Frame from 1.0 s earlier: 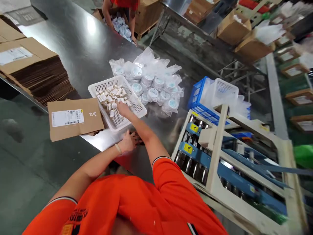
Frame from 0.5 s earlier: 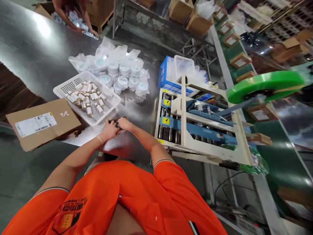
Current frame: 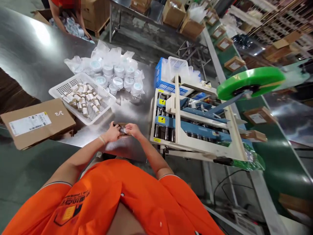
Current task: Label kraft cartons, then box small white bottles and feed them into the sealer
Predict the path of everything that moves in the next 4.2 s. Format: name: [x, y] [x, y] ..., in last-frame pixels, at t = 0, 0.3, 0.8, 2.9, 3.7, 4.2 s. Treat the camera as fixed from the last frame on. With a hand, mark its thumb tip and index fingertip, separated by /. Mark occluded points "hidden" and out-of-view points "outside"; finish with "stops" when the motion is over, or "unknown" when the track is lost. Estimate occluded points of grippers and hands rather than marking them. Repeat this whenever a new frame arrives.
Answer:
small kraft carton: [121, 129] [121, 131] [119, 130] hidden [259, 135] [259, 135]
small kraft carton: [38, 122] [38, 122] [38, 122] [44, 120] [122, 132] [134, 124]
left hand: [121, 136]/[121, 136] [116, 129]/[117, 125] [115, 126]/[115, 124] unknown
right hand: [124, 129]/[125, 129] [124, 134]/[124, 134] [124, 133]/[121, 125] [69, 118]/[70, 117] [129, 127]/[128, 124] [127, 134]/[125, 134]

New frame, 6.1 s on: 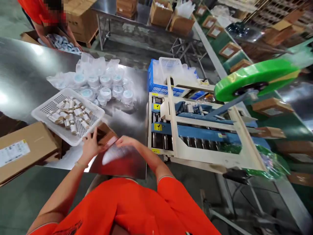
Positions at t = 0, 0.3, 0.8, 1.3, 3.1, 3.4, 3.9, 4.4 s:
small kraft carton: [105, 136] [104, 139] [103, 139] [108, 143] [106, 144] [106, 144] [123, 126] [159, 113]
bagged round jar with blue label: [128, 97] [127, 96] [116, 109] [103, 143] [105, 146] hidden hidden hidden
left hand: [106, 142]/[100, 129] [105, 147]/[100, 135] [106, 148]/[98, 134] [108, 147]/[107, 137] [102, 146]/[102, 138] [104, 141]/[105, 137] [122, 132]/[114, 123] [165, 123]/[157, 108]

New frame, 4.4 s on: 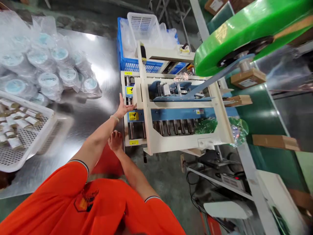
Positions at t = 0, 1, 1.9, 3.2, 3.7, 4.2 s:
small kraft carton: [134, 98] hidden hidden [239, 104] stops
small kraft carton: outside outside [71, 157] [88, 132] [61, 148] [66, 150]
left hand: [140, 109]/[130, 92] outside unknown
right hand: [110, 137]/[112, 133] outside [89, 147]/[80, 144] [81, 148]/[92, 129] [80, 132]/[81, 131] unknown

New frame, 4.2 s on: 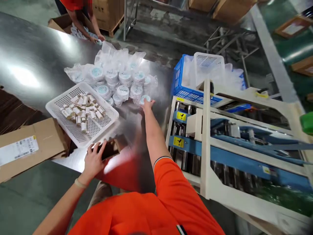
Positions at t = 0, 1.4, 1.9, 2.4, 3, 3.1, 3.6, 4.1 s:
small kraft carton: [110, 149] [113, 148] [120, 152] [118, 154] [119, 153] [120, 152] [147, 129] [181, 123]
small white bottle with gold cap: hidden [109, 132] [124, 152] hidden hidden hidden hidden hidden
left hand: [106, 156]/[105, 142] [114, 157]/[114, 156] [122, 162]/[123, 158] [110, 153]/[110, 145] [117, 156]/[114, 140] [120, 160]/[114, 142] [151, 130]/[141, 120] [179, 137]/[178, 120]

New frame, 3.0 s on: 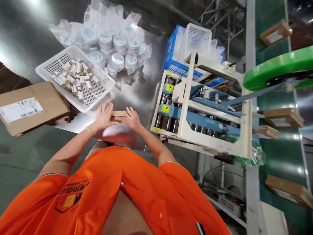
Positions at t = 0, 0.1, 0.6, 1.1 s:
small kraft carton: [118, 117] [119, 117] [142, 97] [170, 92]
left hand: [118, 118]/[113, 106] [120, 122]/[113, 109] [146, 97]/[137, 89] [167, 103]/[168, 90]
right hand: [124, 118]/[122, 113] [124, 120]/[123, 113] [138, 118]/[141, 116] [137, 119]/[140, 116]

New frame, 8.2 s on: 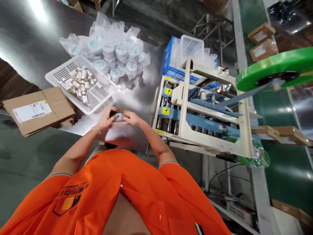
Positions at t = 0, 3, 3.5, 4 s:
small kraft carton: [39, 110] [42, 110] [54, 108] [115, 120]
left hand: [117, 117]/[116, 111] [28, 114]/[18, 119] [44, 119]/[27, 114] unknown
right hand: [123, 119]/[121, 120] [94, 111]/[92, 112] [80, 102]/[81, 101] [125, 118]/[122, 115]

